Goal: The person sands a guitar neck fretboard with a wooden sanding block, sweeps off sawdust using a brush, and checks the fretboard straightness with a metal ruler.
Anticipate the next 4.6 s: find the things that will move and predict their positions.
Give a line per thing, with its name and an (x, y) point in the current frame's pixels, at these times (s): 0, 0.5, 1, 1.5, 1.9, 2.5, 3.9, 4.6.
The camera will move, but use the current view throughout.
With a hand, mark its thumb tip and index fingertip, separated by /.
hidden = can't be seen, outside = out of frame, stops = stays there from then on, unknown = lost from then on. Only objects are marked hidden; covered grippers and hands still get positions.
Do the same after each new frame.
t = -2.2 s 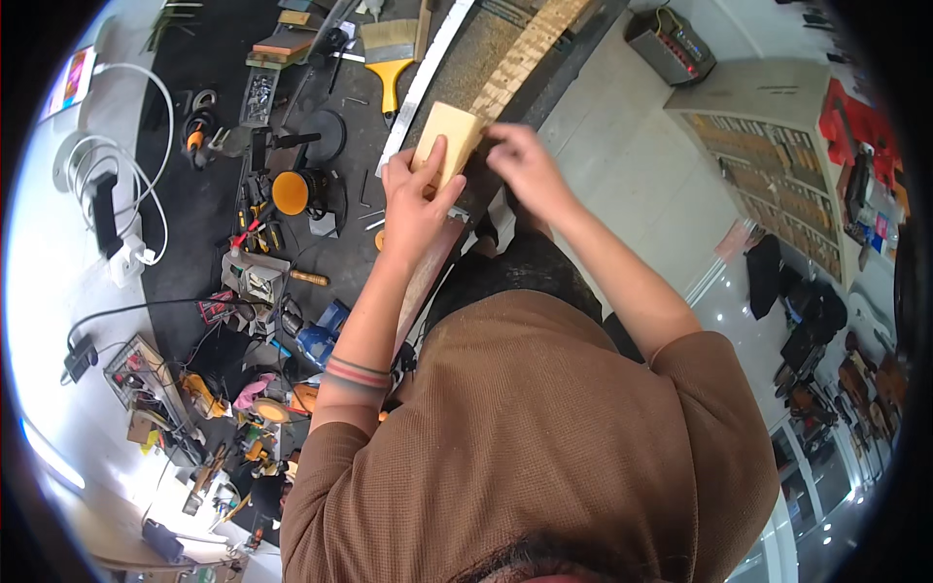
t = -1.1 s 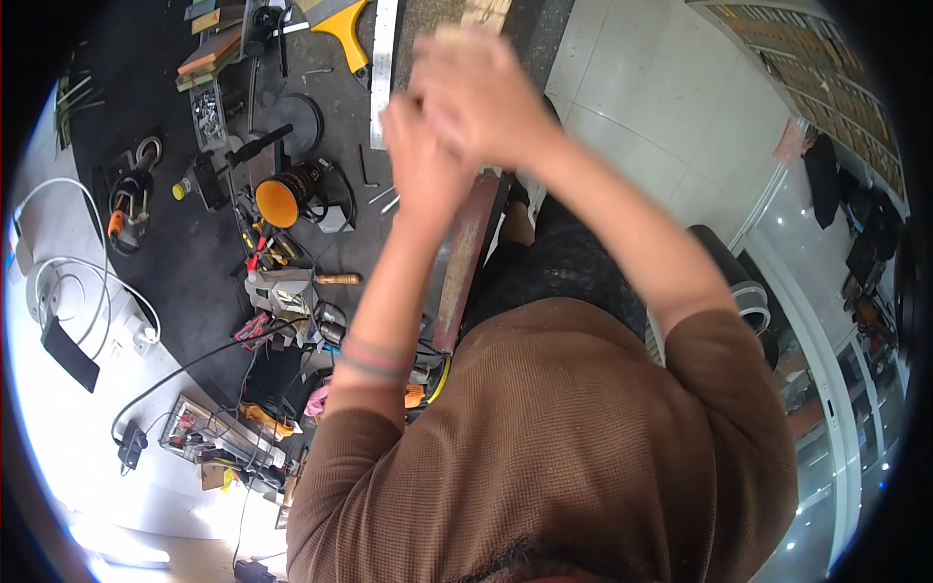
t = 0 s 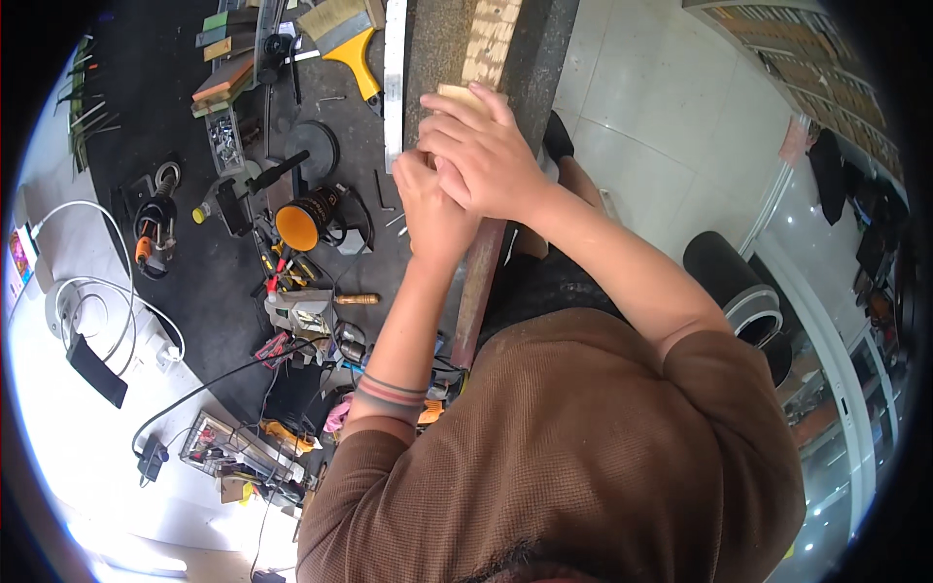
wooden sanding block: (459, 98) (462, 101) (466, 99) (463, 88) (464, 65) (464, 70) outside hidden
left hand: (470, 150)/(451, 126) (478, 157)/(457, 132) (480, 164)/(459, 141) (479, 155)/(459, 129) (484, 120)/(466, 98) (476, 142)/(457, 119) outside outside
right hand: (441, 151)/(432, 136) (443, 160)/(437, 149) (452, 157)/(440, 143) (445, 146)/(443, 138) (460, 117)/(443, 103) (451, 131)/(435, 120) outside outside

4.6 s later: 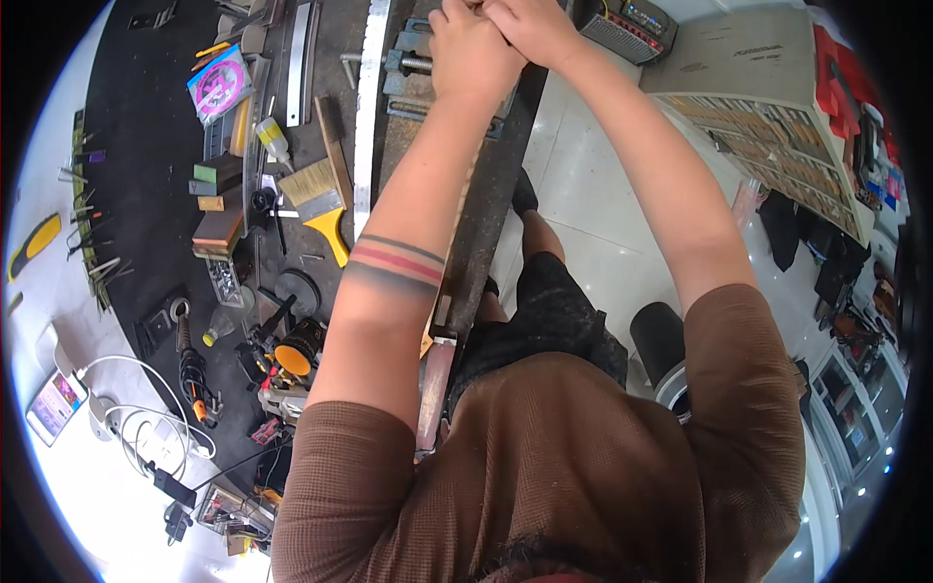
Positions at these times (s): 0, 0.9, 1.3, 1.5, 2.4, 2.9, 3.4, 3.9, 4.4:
wooden sanding block: hidden (476, 60) (468, 117) (467, 114) (466, 101) (473, 100) (472, 108) (463, 125) (444, 205)
left hand: (512, 36)/(491, 16) (479, 127)/(467, 101) (476, 179)/(460, 157) (498, 53)/(479, 33) (479, 162)/(465, 134) (481, 165)/(468, 133) (482, 160)/(469, 133) (473, 178)/(455, 149) (453, 266)/(435, 243)
right hand: (483, 7)/(473, 9) (461, 110)/(442, 96) (449, 171)/(437, 166) (473, 29)/(459, 19) (457, 148)/(445, 138) (459, 154)/(448, 146) (459, 151)/(444, 140) (448, 180)/(438, 174) (420, 270)/(416, 254)

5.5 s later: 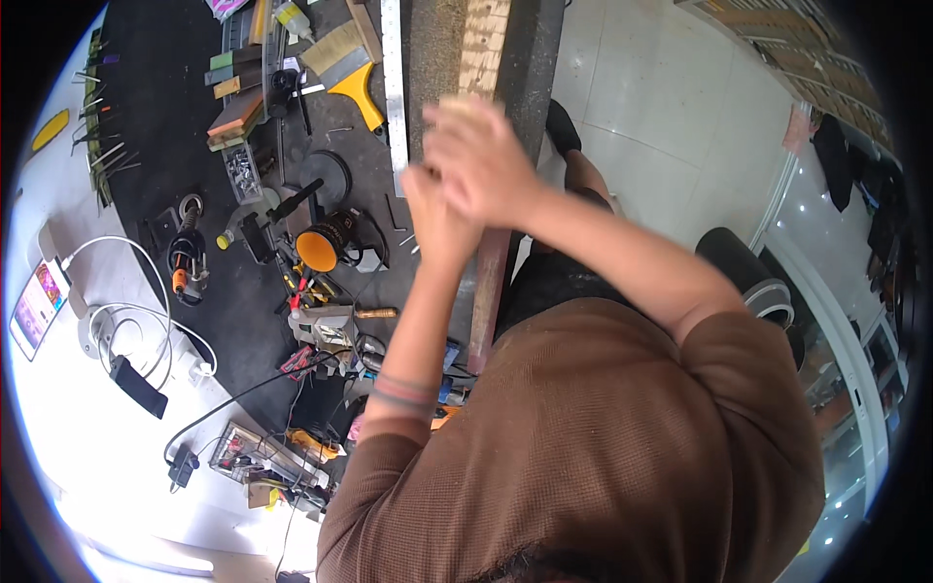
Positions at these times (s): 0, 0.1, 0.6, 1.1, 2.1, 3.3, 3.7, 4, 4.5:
wooden sanding block: (461, 108) (455, 108) (460, 141) outside (332, 129) (345, 143) stops
yellow-handled paintbrush: (347, 73) (347, 73) (347, 73) (347, 73) outside outside (465, 181) (444, 208) (474, 213)
left hand: (477, 175)/(459, 150) (478, 166)/(461, 142) (476, 189)/(457, 165) outside (353, 138)/(318, 140) (593, 184)/(578, 173) (472, 145)/(427, 170) (448, 188)/(420, 196) (460, 201)/(442, 212)
right hand: (448, 172)/(437, 156) (443, 165)/(436, 151) (448, 189)/(437, 178) unknown

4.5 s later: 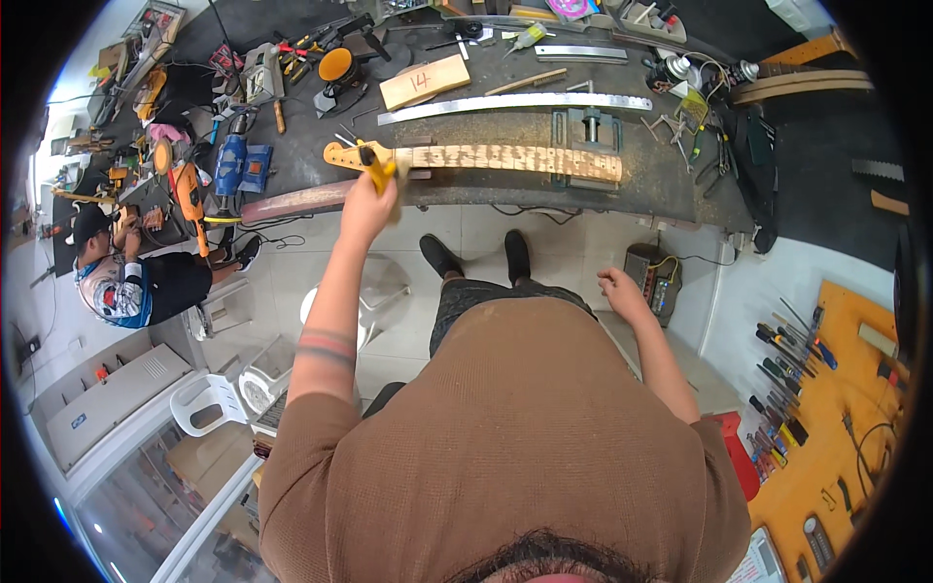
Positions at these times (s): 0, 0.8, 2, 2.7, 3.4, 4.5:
yellow-handled paintbrush: (380, 175) (378, 177) (419, 147) (374, 154) (682, 186) (676, 175)
long notched metal ruler: (515, 101) (515, 101) (515, 101) (515, 101) (515, 101) (486, 139)
left hand: (387, 164)/(377, 154) (389, 172)/(375, 178) (432, 149)/(420, 155) (391, 159)/(389, 149) (642, 241)/(658, 192) (404, 176)/(403, 141)
right hand: (601, 278)/(599, 272) (623, 286)/(619, 283) (621, 306)/(618, 304) (621, 289)/(619, 288) (673, 180)/(674, 174) (592, 146)/(594, 141)

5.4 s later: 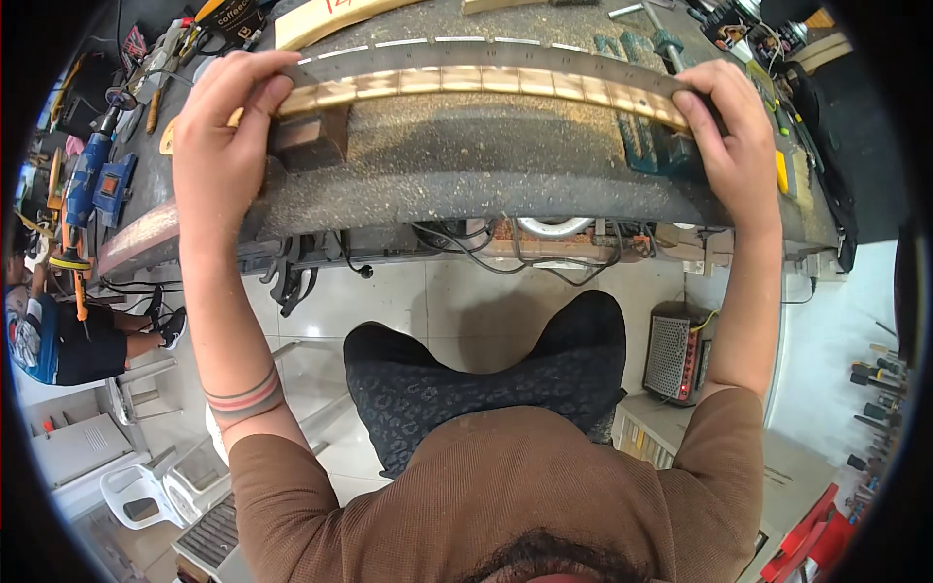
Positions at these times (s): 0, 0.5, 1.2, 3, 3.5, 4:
long notched metal ruler: (481, 55) (477, 33) (289, 38) (718, 45) (719, 39) (717, 50)
left hand: (282, 75)/(288, 56) (268, 72)/(273, 41) (248, 75)/(254, 43) (224, 77)/(225, 46) (219, 78)/(222, 43) (216, 77)/(222, 46)
right hand: (683, 91)/(688, 79) (694, 83)/(682, 52) (718, 85)/(707, 75) unknown

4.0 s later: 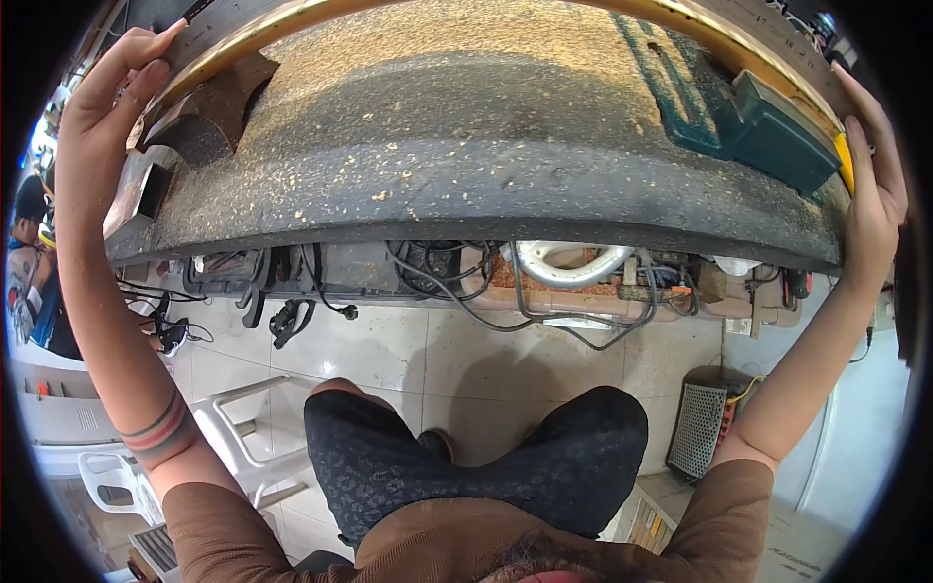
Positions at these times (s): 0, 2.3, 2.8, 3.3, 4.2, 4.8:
wooden sanding block: hidden hidden hidden hidden outside (360, 18)
long notched metal ruler: (758, 23) outside outside outside (556, 110) (627, 157)
left hand: (156, 69)/(171, 38) (184, 43)/(191, 40) (189, 35)/(188, 31) (185, 43)/(178, 48) (287, 19)/(305, 18) (321, 51)/(343, 8)

